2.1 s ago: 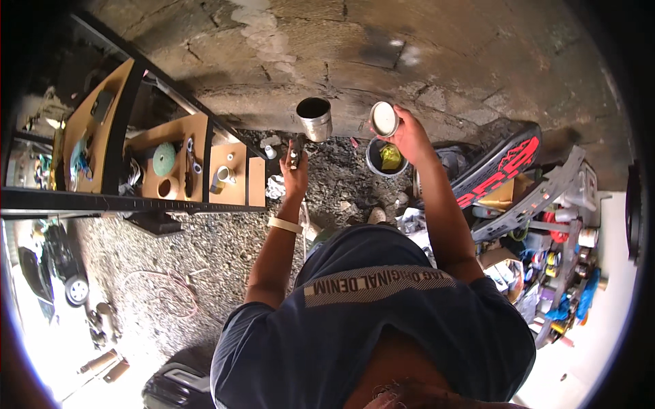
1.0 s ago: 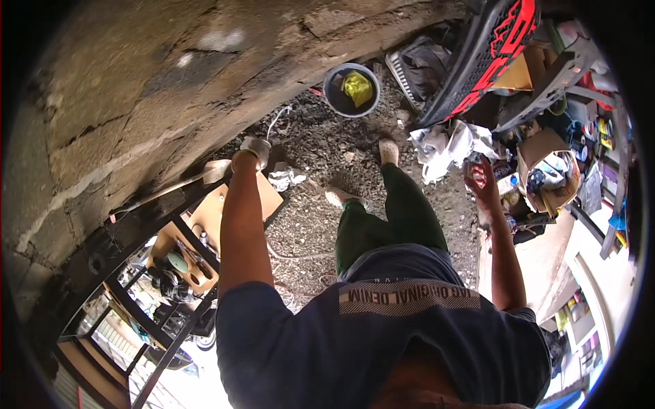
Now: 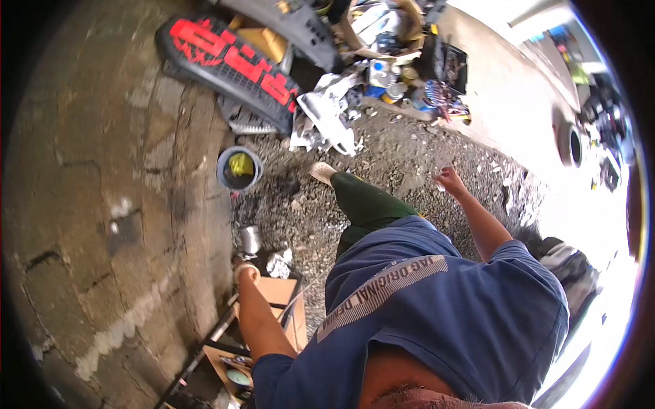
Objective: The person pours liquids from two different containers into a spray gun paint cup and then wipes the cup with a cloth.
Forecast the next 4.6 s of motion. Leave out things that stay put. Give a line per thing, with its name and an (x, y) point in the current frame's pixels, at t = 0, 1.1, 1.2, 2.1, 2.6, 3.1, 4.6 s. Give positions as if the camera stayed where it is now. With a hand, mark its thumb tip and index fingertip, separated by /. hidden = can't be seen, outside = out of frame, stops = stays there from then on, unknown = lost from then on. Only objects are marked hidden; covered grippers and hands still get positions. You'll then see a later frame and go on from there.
spray gun with metal paint cup: (249, 242) (415, 166) (417, 164) (446, 144) (420, 179) (365, 189) (376, 185)
round paint cup lid: (441, 182) (451, 118) (449, 115) (453, 119) (436, 142) (423, 142) (429, 147)
thin air hose: (298, 293) hidden hidden hidden hidden hidden (403, 224)
left hand: (249, 256)/(245, 255) (401, 164)/(396, 151) (405, 163)/(399, 150) (438, 142)/(431, 127) (421, 181)/(415, 161) (388, 190)/(375, 167) (390, 197)/(376, 178)
right hand: (435, 176)/(443, 168) (456, 111)/(450, 114) (454, 108)/(448, 112) (454, 108)/(447, 126) (435, 133)/(431, 148) (426, 135)/(415, 143) (436, 156)/(422, 152)

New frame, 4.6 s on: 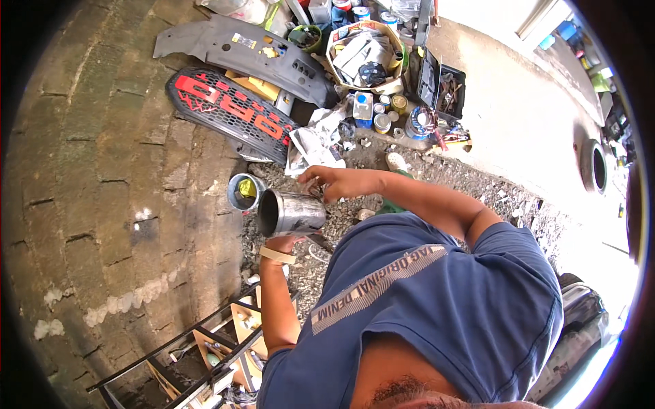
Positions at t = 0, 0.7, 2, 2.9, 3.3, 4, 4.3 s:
spray gun with metal paint cup: (293, 217) (325, 186) (352, 152) (325, 157) (332, 151) (344, 152) (346, 151)
round paint cup lid: (312, 186) (336, 130) hidden hidden hidden hidden hidden
blue Prime thinner can: (363, 108) (363, 108) (362, 109) (335, 140) (351, 141) (362, 146) (362, 146)
thin air hose: (317, 251) hidden (298, 205) (292, 234) (291, 237) (295, 241) (296, 241)
left hand: (301, 227)/(298, 211) (316, 184)/(310, 177) (347, 162)/(337, 164) (324, 173)/(309, 174) (331, 167)/(314, 162) (337, 165)/(326, 156) (339, 164)/(328, 155)
right hand: (317, 194)/(306, 191) (328, 130)/(327, 140) (352, 111)/(376, 98) (353, 135)/(332, 132) (359, 132)/(344, 139) (366, 134)/(355, 142) (366, 135)/(356, 142)

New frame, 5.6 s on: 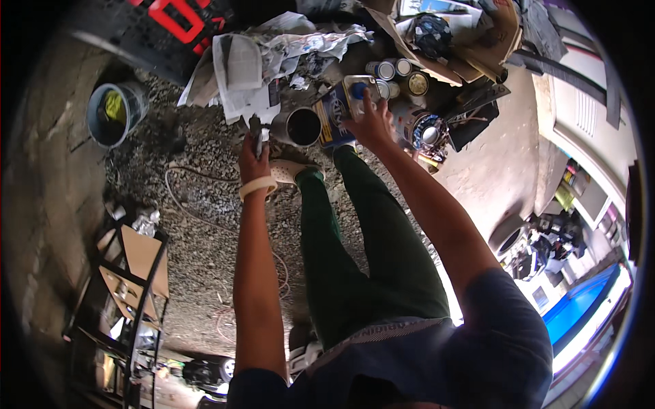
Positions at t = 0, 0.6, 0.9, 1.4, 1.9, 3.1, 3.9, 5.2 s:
spray gun with metal paint cup: (288, 129) (302, 164) (302, 164) (306, 170) (324, 170) (323, 155) (210, 338) (174, 363)
round paint cup lid: hidden hidden (389, 92) (373, 92) (393, 73) (444, 151) (213, 386) outside
blue Prime thinner can: (346, 108) (381, 52) (369, 66) stops
thin air hose: (179, 202) (204, 180) (219, 165) (243, 143) (247, 149) (224, 223) (196, 343) (186, 355)
left hand: (270, 144)/(252, 129) (282, 168)/(262, 153) (282, 168)/(264, 149) (291, 166)/(274, 146) (303, 169)/(290, 146) (311, 175)/(287, 157) (217, 325)/(195, 301) (184, 346)/(160, 319)
right hand: (346, 124)/(367, 89) (355, 56)/(399, 54) (356, 79)/(383, 79) (371, 87)/(370, 87) (382, 74)/(393, 75) (434, 167)/(453, 136) (220, 371)/(194, 373) (167, 393)/(144, 395)

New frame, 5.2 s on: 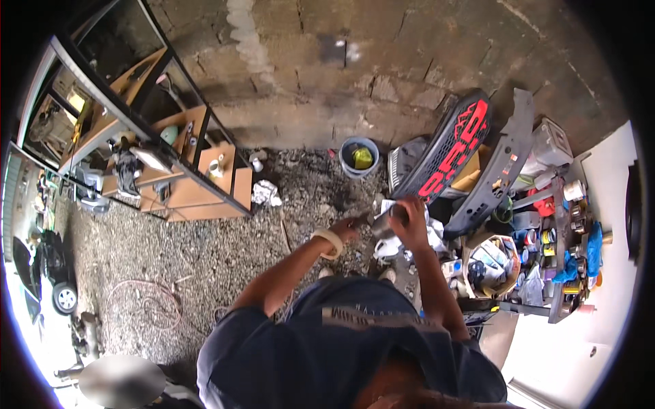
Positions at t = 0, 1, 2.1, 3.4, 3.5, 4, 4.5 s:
spray gun with metal paint cup: (381, 224) (322, 185) (334, 216) (339, 217) (341, 220) (347, 209) (347, 213)
round paint cup lid: (400, 214) (329, 155) (341, 194) (349, 194) (356, 195) (363, 188) (363, 189)
thin air hose: (286, 237) (288, 272) (269, 274) (262, 279) (262, 284) (260, 278) (257, 279)
left hand: (357, 232)/(362, 216) (308, 207)/(304, 208) (326, 236)/(313, 219) (332, 240)/(318, 216) (329, 241)/(315, 218) (333, 232)/(319, 209) (331, 232)/(321, 212)
right hand: (388, 215)/(397, 200) (312, 162)/(319, 153) (334, 204)/(334, 184) (344, 198)/(348, 183) (343, 201)/(348, 186) (351, 193)/(355, 182) (350, 187)/(355, 179)

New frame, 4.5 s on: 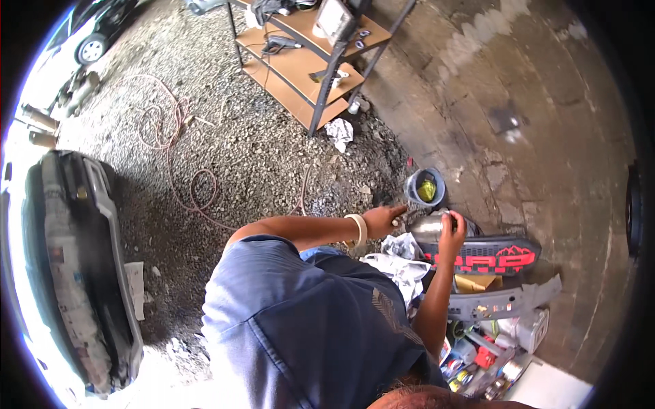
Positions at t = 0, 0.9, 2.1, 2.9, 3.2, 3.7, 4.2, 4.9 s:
spray gun with metal paint cup: (424, 226) (425, 217) (439, 255) (476, 232) (462, 227) (460, 211) (461, 209) (441, 313)
round paint cup lid: (449, 224) (447, 217) (433, 223) (491, 265) (487, 254) (482, 227) (481, 226) (416, 298)
thin air hose: (304, 194) (317, 189) hidden (330, 244) (366, 191) (354, 183) (359, 196) (364, 207)
left hand: (401, 226)/(407, 205) (397, 220)/(404, 197) (375, 205)/(379, 187) (407, 204)/(420, 182) (403, 208)/(415, 185) (415, 200)/(424, 172) (408, 201)/(420, 179) (377, 259)/(391, 253)
right hand: (445, 214)/(451, 212) (442, 210)/(449, 206) (421, 219)/(432, 219) (501, 282)/(503, 249) (499, 270)/(501, 237) (476, 236)/(488, 214) (470, 241)/(489, 213) (412, 291)/(423, 286)

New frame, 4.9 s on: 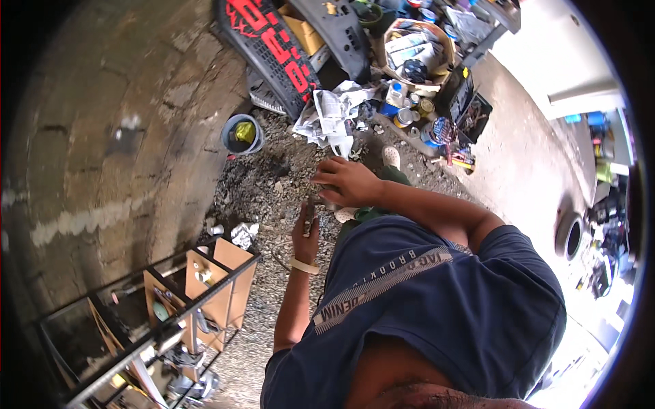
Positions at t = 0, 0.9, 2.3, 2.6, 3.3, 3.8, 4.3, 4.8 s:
spray gun with metal paint cup: (319, 203) (376, 80) (373, 89) (370, 92) (359, 91) (359, 91) hidden hidden
round paint cup lid: (333, 182) (368, 94) hidden hidden hidden hidden hidden hidden
thin air hose: (276, 261) (378, 170) (318, 157) (316, 158) (345, 187) stops
large bunch of crumpled newspaper: (330, 115) (330, 115) (328, 99) (296, 99) (273, 188) (312, 156) (314, 208) (313, 206)
loose newspaper scrap: hidden hidden hidden (330, 101) (330, 101) (330, 101) (330, 101) (309, 163)
left hand: (318, 221)/(306, 204) (371, 118)/(365, 118) (325, 100)/(322, 96) (299, 104)/(290, 99) (282, 185)/(274, 188) (310, 181)/(309, 183) (314, 224)/(311, 226) (315, 212)/(310, 216)
right hand: (325, 196)/(315, 182) (389, 152)/(389, 154) (373, 115)/(375, 104) (368, 109)/(373, 109) (343, 113)/(347, 114) (319, 171)/(314, 171) (316, 152)/(309, 142) (312, 148)/(304, 144)

